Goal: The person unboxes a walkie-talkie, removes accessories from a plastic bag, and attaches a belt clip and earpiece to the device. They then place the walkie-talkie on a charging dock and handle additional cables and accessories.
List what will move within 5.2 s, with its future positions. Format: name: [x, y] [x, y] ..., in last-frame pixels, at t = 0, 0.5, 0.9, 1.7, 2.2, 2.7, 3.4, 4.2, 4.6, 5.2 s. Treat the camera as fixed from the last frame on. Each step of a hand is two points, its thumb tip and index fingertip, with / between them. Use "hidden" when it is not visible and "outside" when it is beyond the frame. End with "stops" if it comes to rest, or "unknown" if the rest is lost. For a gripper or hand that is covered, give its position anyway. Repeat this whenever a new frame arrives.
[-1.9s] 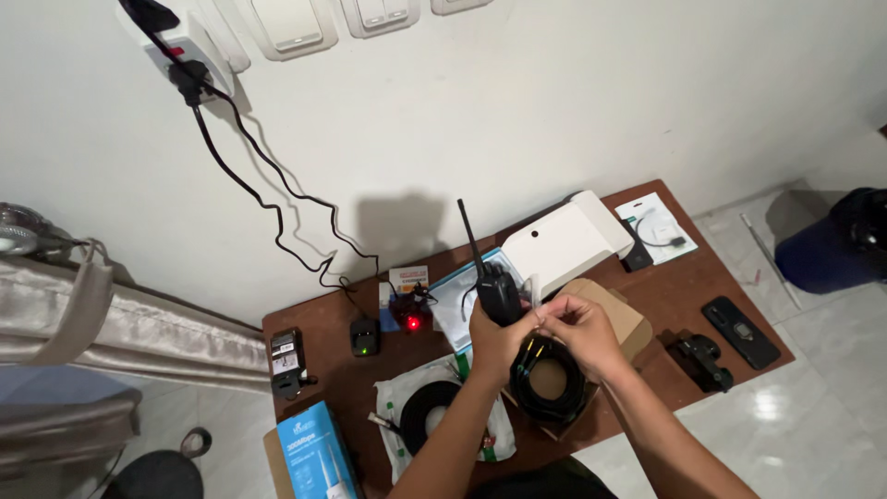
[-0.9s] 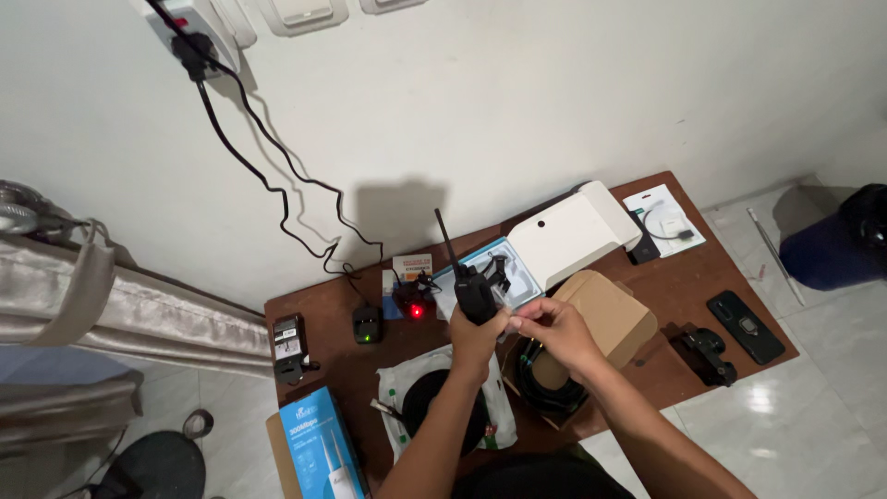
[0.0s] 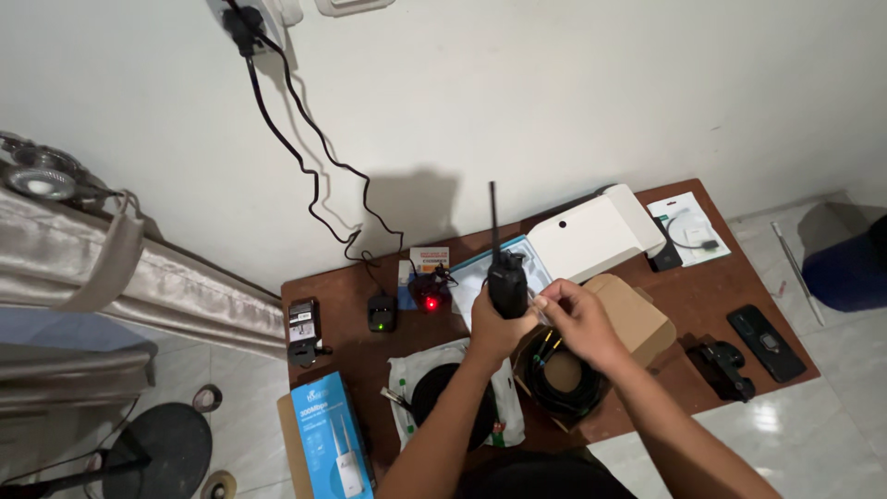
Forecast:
black walkie-talkie: [506, 286] [474, 286] [497, 290] [462, 236] [439, 219] [491, 170] [514, 165] [510, 181] [513, 174] [520, 181]
black wired earpiece: [515, 280] [512, 295] [514, 276] [518, 240] [570, 192] [596, 186] [582, 187] [578, 226] [617, 177] [599, 177]
small clear plastic bag: [536, 301] [515, 301] [522, 302] [525, 238] [486, 236] hidden hidden hidden hidden hidden
left hand: [541, 305]/[520, 291] [506, 305]/[494, 291] [523, 317]/[508, 291] [493, 243]/[483, 236] [468, 231]/[454, 227] [535, 185]/[503, 174] [547, 158]/[531, 148] [554, 196]/[543, 187] [569, 201]/[526, 164] [568, 199]/[517, 172]
right hand: [538, 298]/[538, 304] [535, 304]/[532, 302] [520, 316]/[519, 306] [542, 241]/[535, 234] [594, 170]/[599, 172] [597, 133]/[620, 144] [605, 152]/[594, 130] [587, 184]/[587, 170] [599, 175]/[598, 168] [585, 187]/[584, 179]

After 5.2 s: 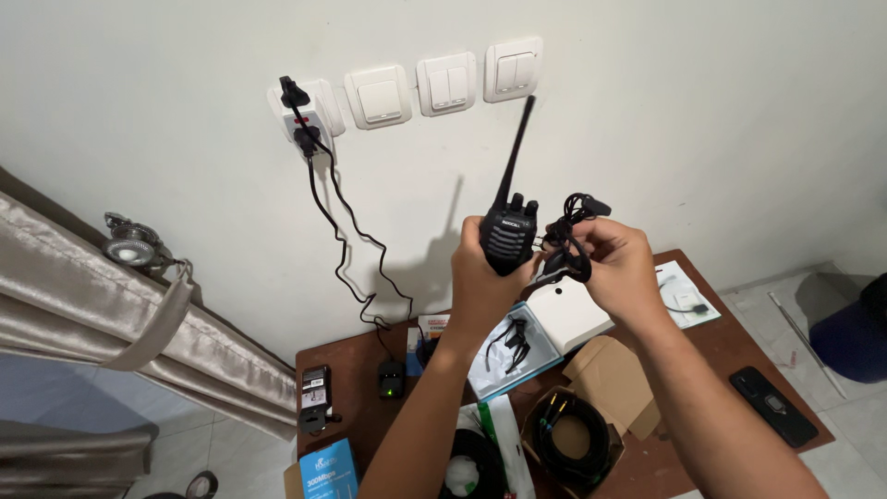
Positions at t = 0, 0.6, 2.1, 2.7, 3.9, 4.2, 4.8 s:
black walkie-talkie: [507, 238] [512, 243] [504, 274] [479, 280] [442, 299] [404, 326] [386, 373]
black wired earpiece: [570, 236] [573, 236] [543, 281] [519, 257] [480, 262] [435, 290] hidden
left hand: [544, 251]/[505, 232] [554, 257]/[514, 241] [543, 300]/[498, 268] [505, 297]/[473, 277] [467, 312]/[436, 295] [429, 336]/[394, 317] [398, 396]/[368, 390]
right hand: [560, 244]/[559, 238] [559, 245]/[557, 249] [532, 250]/[531, 235] [499, 253]/[496, 244] [449, 271]/[468, 267] [405, 305]/[421, 298] [379, 380]/[368, 362]

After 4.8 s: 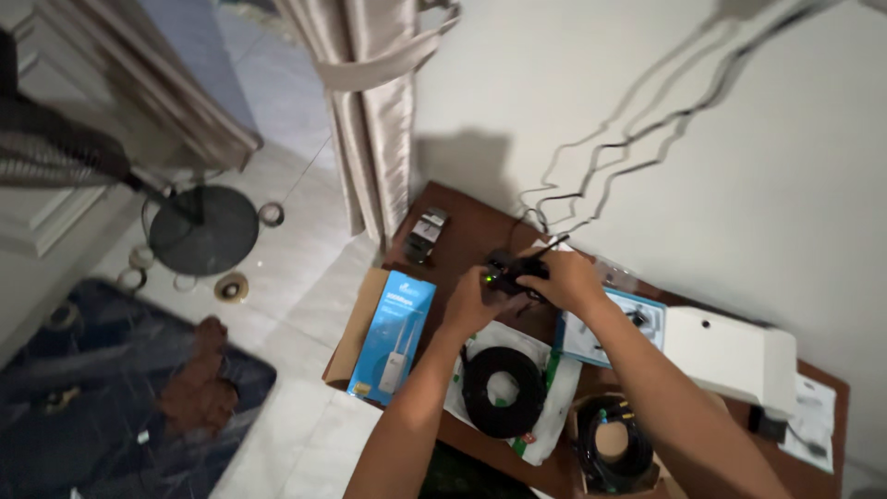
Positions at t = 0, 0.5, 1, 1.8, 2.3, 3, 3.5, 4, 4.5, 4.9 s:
right hand: [520, 279]/[522, 255] [514, 274]/[521, 259] [512, 268]/[516, 248] [512, 264]/[517, 245] [512, 268]/[515, 247] [502, 267]/[511, 252] [509, 262]/[518, 247] [509, 267]/[514, 247] [510, 269]/[512, 248] [517, 258]/[526, 234]

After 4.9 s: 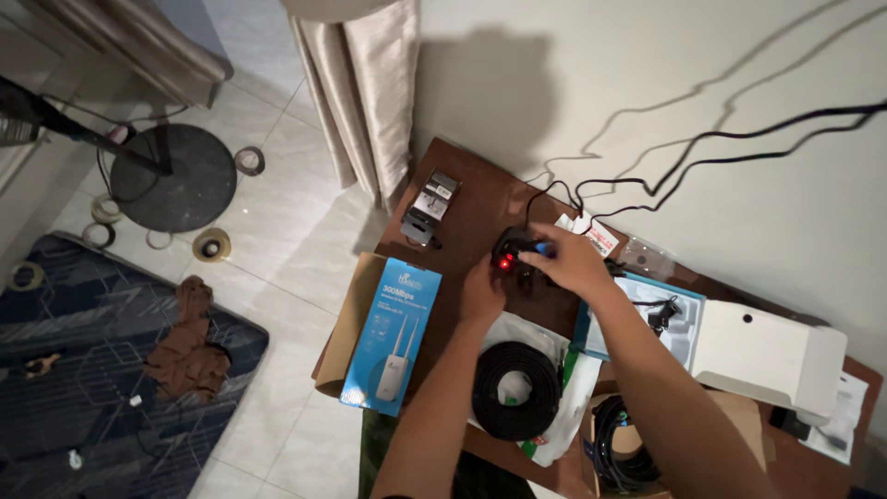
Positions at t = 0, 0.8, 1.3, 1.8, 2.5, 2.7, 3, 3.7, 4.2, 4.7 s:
black wrist strap: [661, 317] [661, 317] [661, 317] [661, 317] [660, 360] [678, 367] [684, 368] [709, 395] [746, 399] [684, 359]
left hand: [497, 281]/[491, 252] [502, 363]/[498, 347] [597, 347]/[590, 326] [621, 337]/[623, 315] [623, 337]/[627, 320] [621, 343]/[627, 320] [630, 350]/[634, 328] [672, 361]/[670, 349] [640, 366]/[635, 353] [556, 351]/[551, 345]
right hand: [523, 257]/[535, 226] [621, 449]/[627, 442] [681, 397]/[687, 388] [657, 363]/[660, 345] [651, 354]/[652, 337] [665, 360]/[674, 340] [673, 365]/[674, 350] [687, 385]/[679, 378] [750, 386]/[749, 382] [662, 358]/[679, 347]

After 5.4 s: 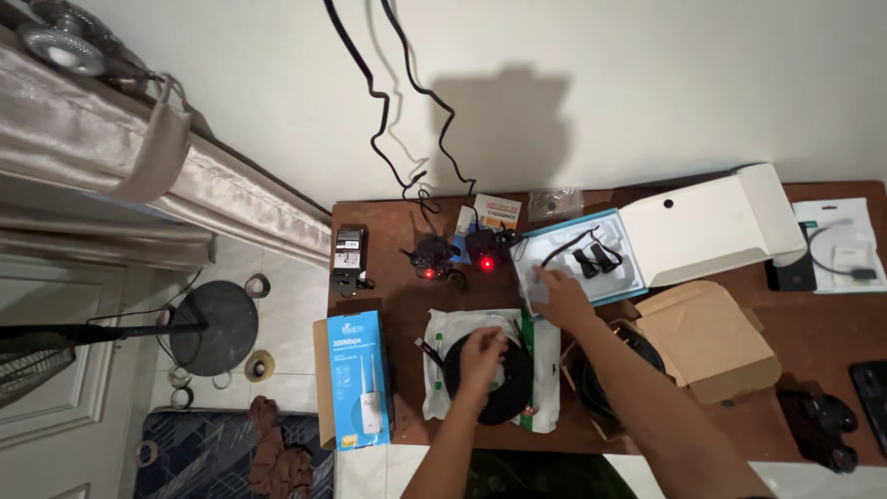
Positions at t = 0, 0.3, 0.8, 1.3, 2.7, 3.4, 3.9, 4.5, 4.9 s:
black walkie-talkie: [485, 245] [485, 245] [485, 245] [485, 245] [487, 243] [487, 241] [484, 238] [513, 221] [563, 208]
black wired earpiece: [509, 240] [509, 240] [509, 240] [509, 240] [509, 240] hidden hidden [536, 210] [595, 169]
small clear plastic bag: [556, 204] [556, 204] [556, 204] [545, 202] [592, 256] stops
left hand: [501, 335]/[500, 329] [501, 338]/[502, 332] [500, 341]/[500, 335] [504, 341]/[504, 335] [493, 268]/[473, 242] [498, 277]/[467, 246] [498, 260]/[467, 241] [502, 267]/[474, 247] [554, 218]/[549, 198]
right hand: [535, 302]/[537, 272] [541, 279]/[543, 274] [568, 235]/[582, 211] [532, 216]/[546, 205] [508, 253]/[505, 236] [496, 257]/[502, 230] [490, 255]/[496, 230] [519, 235]/[524, 218] [579, 214]/[583, 209]

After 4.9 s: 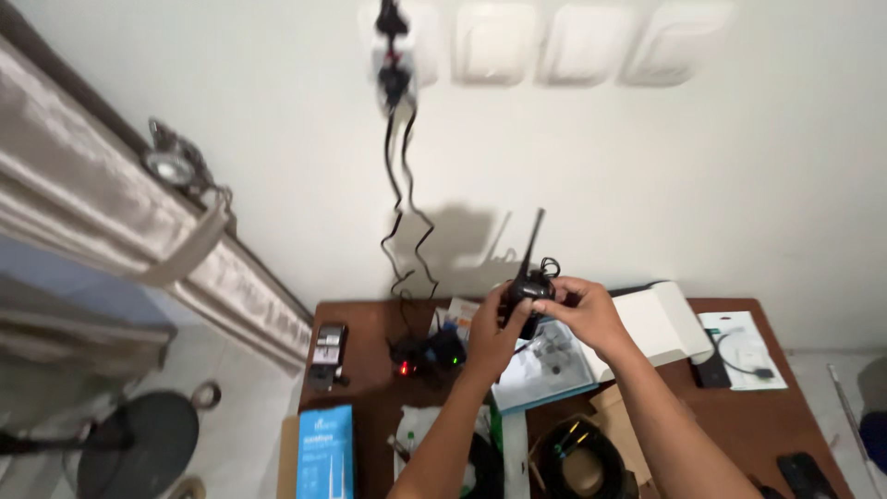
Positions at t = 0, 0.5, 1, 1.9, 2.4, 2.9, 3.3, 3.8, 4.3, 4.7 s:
black walkie-talkie: [528, 295] [584, 296] [572, 290] [526, 335] [492, 347] [448, 336] stops
black wired earpiece: [549, 270] [609, 257] [651, 277] [679, 311] [664, 328] [643, 340] [656, 336] [632, 333] [592, 283] [598, 296]
left hand: [522, 303]/[516, 289] [601, 291]/[587, 277] [588, 283]/[572, 273] [543, 331]/[532, 318] [517, 347]/[485, 328] [465, 343]/[448, 329] [459, 336]/[445, 324] [454, 338]/[438, 326] [451, 342]/[438, 329] [461, 345]/[435, 322]
right hand: [540, 301]/[543, 297] [616, 283]/[607, 293] [687, 279]/[666, 282] [710, 313]/[701, 324] [694, 332]/[685, 335] [672, 347]/[664, 351] [680, 347]/[671, 349] [655, 342]/[648, 342] [612, 293]/[606, 296] [622, 299]/[612, 298]

